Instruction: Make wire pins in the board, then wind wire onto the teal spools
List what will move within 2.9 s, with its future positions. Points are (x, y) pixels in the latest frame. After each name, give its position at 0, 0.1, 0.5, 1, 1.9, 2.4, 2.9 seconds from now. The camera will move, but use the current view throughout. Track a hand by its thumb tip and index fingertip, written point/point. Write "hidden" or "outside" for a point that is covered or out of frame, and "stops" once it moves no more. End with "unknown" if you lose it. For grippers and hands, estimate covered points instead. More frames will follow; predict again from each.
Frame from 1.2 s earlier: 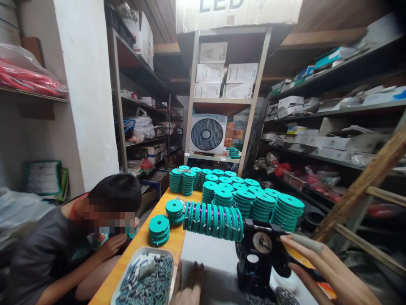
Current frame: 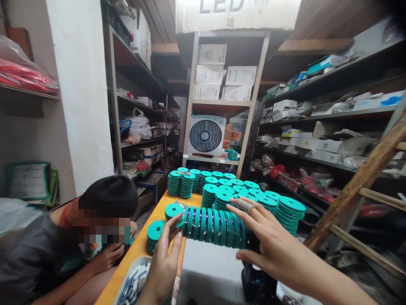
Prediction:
stack of wound teal spools: (213, 226) (213, 226) (183, 222) (150, 183) (187, 187) (190, 193) (194, 195)
left hand: (181, 231)/(181, 217) (181, 231)/(182, 217) (155, 232)/(153, 218) (134, 188)/(139, 167) (173, 185)/(185, 176) (185, 189)/(190, 181) (194, 190)/(198, 182)
right hand: (239, 249)/(228, 208) (246, 251)/(232, 207) (210, 242)/(200, 205) (161, 206)/(171, 184) (189, 194)/(194, 186) (190, 201)/(195, 194) (186, 201)/(190, 199)

